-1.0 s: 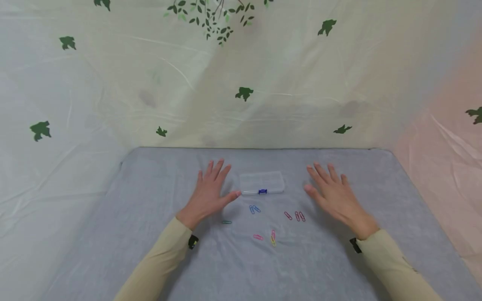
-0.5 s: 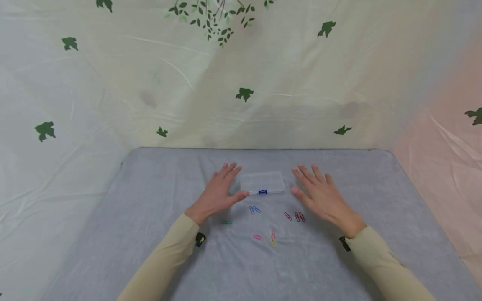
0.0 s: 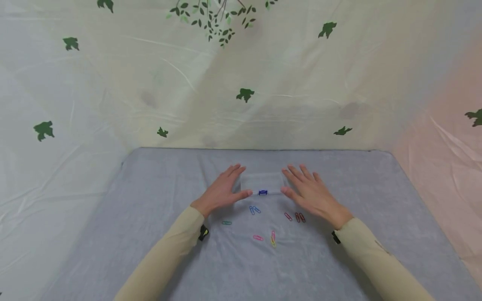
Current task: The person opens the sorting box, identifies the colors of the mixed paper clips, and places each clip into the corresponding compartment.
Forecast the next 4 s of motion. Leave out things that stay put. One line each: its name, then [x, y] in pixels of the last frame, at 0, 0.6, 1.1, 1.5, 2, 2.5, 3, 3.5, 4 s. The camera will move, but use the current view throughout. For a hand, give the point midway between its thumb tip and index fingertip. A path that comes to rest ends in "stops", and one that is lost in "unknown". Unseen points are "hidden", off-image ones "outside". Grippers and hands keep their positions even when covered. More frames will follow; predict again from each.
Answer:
right hand: [284, 179] [274, 181] [275, 184] [281, 186] [283, 187] [280, 186] [273, 195] stops

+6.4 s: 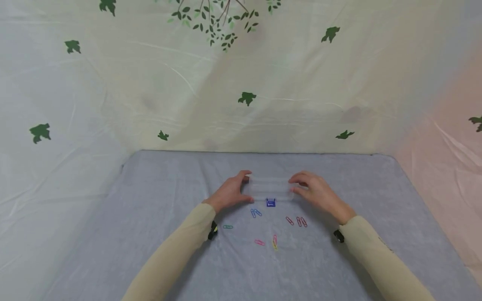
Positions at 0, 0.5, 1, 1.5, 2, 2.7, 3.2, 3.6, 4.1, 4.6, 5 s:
right hand: [291, 186] [293, 177] [293, 169] [292, 163] [292, 162] [293, 163] [298, 172] [299, 183] [298, 198] [303, 212] [303, 218]

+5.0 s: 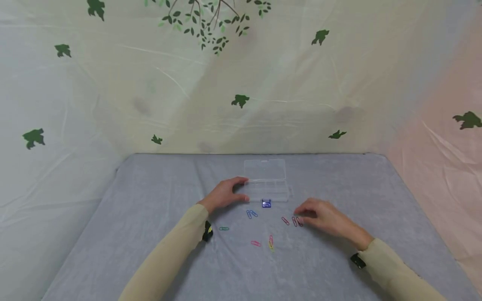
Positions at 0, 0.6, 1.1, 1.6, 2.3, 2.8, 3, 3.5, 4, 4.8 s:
red paper clip: [300, 222] [300, 222] [302, 223] [302, 216] [293, 196] [283, 190] [279, 191] [277, 193] [280, 195] [282, 196]
right hand: [298, 218] [298, 221] [302, 222] [303, 213] [296, 194] [284, 190] [282, 190] [281, 192] [282, 193] [295, 207]

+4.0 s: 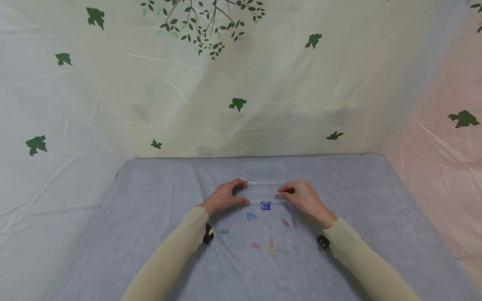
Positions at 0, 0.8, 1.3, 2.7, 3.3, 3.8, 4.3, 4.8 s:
red paper clip: [294, 223] [294, 223] [294, 223] [296, 217] [290, 201] [283, 195] [280, 192] [278, 193]
right hand: [280, 194] [293, 208] [292, 223] [298, 217] [294, 203] [289, 195] [283, 193] [281, 193]

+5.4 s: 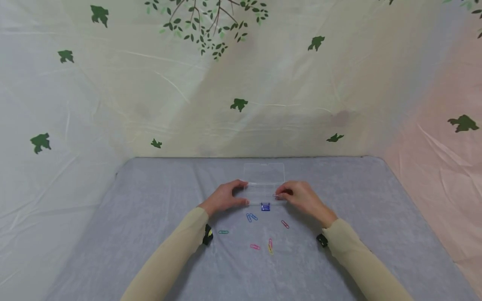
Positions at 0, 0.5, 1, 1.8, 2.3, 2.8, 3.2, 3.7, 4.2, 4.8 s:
red paper clip: [285, 224] [285, 224] [285, 224] [285, 224] [285, 224] [285, 224] [286, 226] [286, 227] [288, 224] [284, 206]
right hand: [278, 197] [279, 197] [286, 198] [288, 209] [287, 219] [285, 226] [286, 227] [287, 229] [288, 225] [287, 208]

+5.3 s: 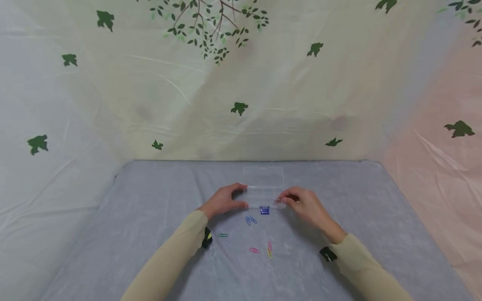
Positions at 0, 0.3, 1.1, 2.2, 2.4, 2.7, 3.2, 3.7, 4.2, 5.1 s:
right hand: [282, 200] [280, 197] [277, 197] [277, 201] [277, 201] [277, 206] [273, 222] [269, 240] [266, 246] [269, 245]

